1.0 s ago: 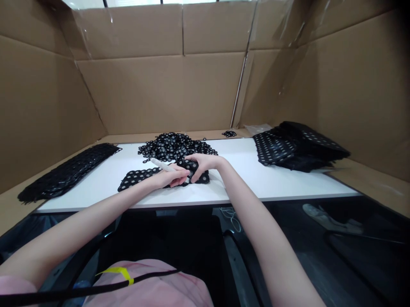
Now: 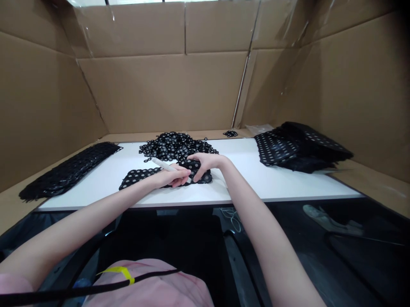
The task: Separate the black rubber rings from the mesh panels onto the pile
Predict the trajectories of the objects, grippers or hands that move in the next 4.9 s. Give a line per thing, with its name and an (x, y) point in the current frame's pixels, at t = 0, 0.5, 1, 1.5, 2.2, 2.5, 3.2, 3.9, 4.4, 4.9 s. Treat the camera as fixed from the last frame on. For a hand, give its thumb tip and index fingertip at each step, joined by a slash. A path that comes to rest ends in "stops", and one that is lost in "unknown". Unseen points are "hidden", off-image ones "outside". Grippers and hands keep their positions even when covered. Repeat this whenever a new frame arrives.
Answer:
white pen-shaped tool: (170, 169) (170, 169) (171, 169) (165, 159) (163, 160) (166, 161) (162, 159) (160, 161) (165, 165) (167, 167)
left hand: (191, 171)/(183, 184) (191, 172)/(182, 184) (191, 173)/(181, 185) (175, 148)/(184, 162) (179, 156)/(179, 168) (182, 159)/(175, 171) (179, 158)/(174, 171) (179, 157)/(174, 172) (182, 162)/(177, 175) (183, 165)/(174, 178)

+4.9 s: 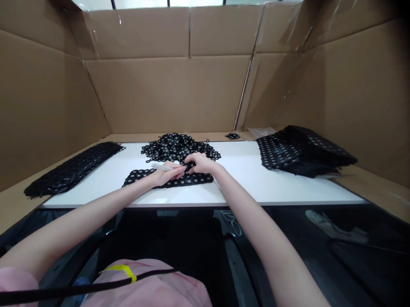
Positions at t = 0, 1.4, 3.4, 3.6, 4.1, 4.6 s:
white pen-shaped tool: (169, 168) (163, 173) (164, 178) (165, 176) stops
left hand: (185, 166)/(176, 179) (184, 172)/(178, 185) (186, 176)/(178, 190) (187, 173)/(177, 188) (187, 175)/(176, 188) (188, 179)/(174, 190)
right hand: (189, 173)/(185, 167) (189, 181)/(188, 170) (192, 186)/(182, 168) stops

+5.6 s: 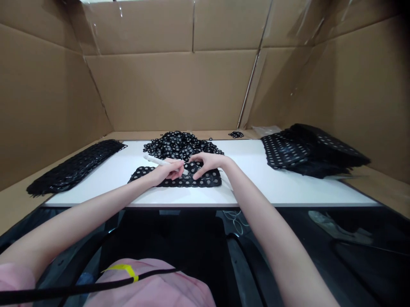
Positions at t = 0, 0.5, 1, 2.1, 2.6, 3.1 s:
right hand: (194, 179)/(188, 165) (188, 169)/(189, 166) (188, 169)/(189, 166) (187, 175)/(191, 168) (187, 175)/(189, 170) (187, 179)/(184, 166)

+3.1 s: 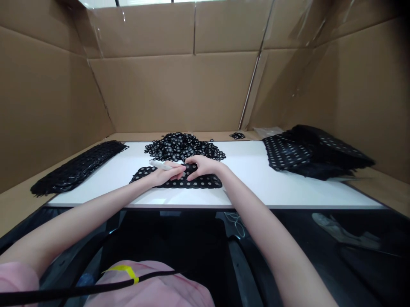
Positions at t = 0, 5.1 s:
white pen-shaped tool: (168, 167) (164, 176)
left hand: (185, 167)/(178, 179) (184, 180)/(172, 193)
right hand: (188, 180)/(185, 167) (189, 188)/(180, 162)

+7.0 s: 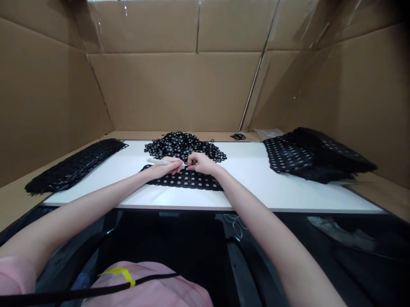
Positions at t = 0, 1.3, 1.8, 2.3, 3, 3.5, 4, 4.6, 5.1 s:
white pen-shaped tool: (166, 163) (163, 164) (164, 166) (161, 164) (161, 167) (164, 167) (164, 168) (162, 167) (160, 171)
left hand: (183, 162)/(178, 172) (183, 164)/(175, 176) (184, 166)/(172, 177) (182, 163)/(173, 176) (184, 167)/(173, 181) (185, 170)/(171, 182) (184, 168)/(173, 182) (183, 167)/(173, 181) (182, 171)/(173, 185)
right hand: (188, 169)/(189, 168) (188, 174)/(191, 169) (188, 174)/(192, 168) (187, 180)/(185, 167) (187, 181)/(188, 168) (187, 181)/(187, 169) (186, 186)/(181, 163) (189, 188)/(179, 163) (188, 186)/(179, 159)

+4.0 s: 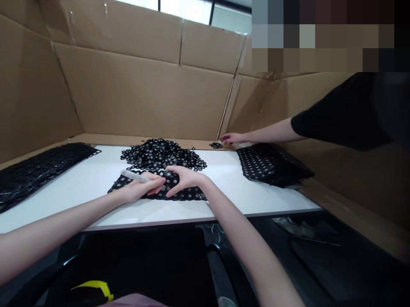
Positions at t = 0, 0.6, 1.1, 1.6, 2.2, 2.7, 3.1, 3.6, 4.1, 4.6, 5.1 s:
white pen-shaped tool: (143, 179) (141, 178) (139, 182) (141, 185) (137, 168) (144, 168) (146, 170) (147, 171) (141, 165) (144, 173) (144, 172)
black rubber mesh panel: (158, 185) (163, 187) (163, 186) (163, 186) (172, 184) (167, 187) stops
left hand: (166, 179)/(154, 193) (165, 177)/(153, 193) (164, 181)/(153, 198) (165, 186)/(150, 199) (160, 166)/(151, 183) (164, 166)/(158, 179) (166, 170)/(155, 180) (166, 170)/(154, 180) (162, 163)/(154, 177) (166, 171)/(154, 184) (165, 170)/(155, 183)
right hand: (167, 197)/(162, 172) (170, 199)/(160, 172) (169, 197)/(160, 168) (170, 197)/(161, 169) (172, 185)/(168, 172) (169, 177)/(171, 176) (169, 177)/(171, 176) (169, 177)/(171, 176) (169, 180)/(169, 173) stops

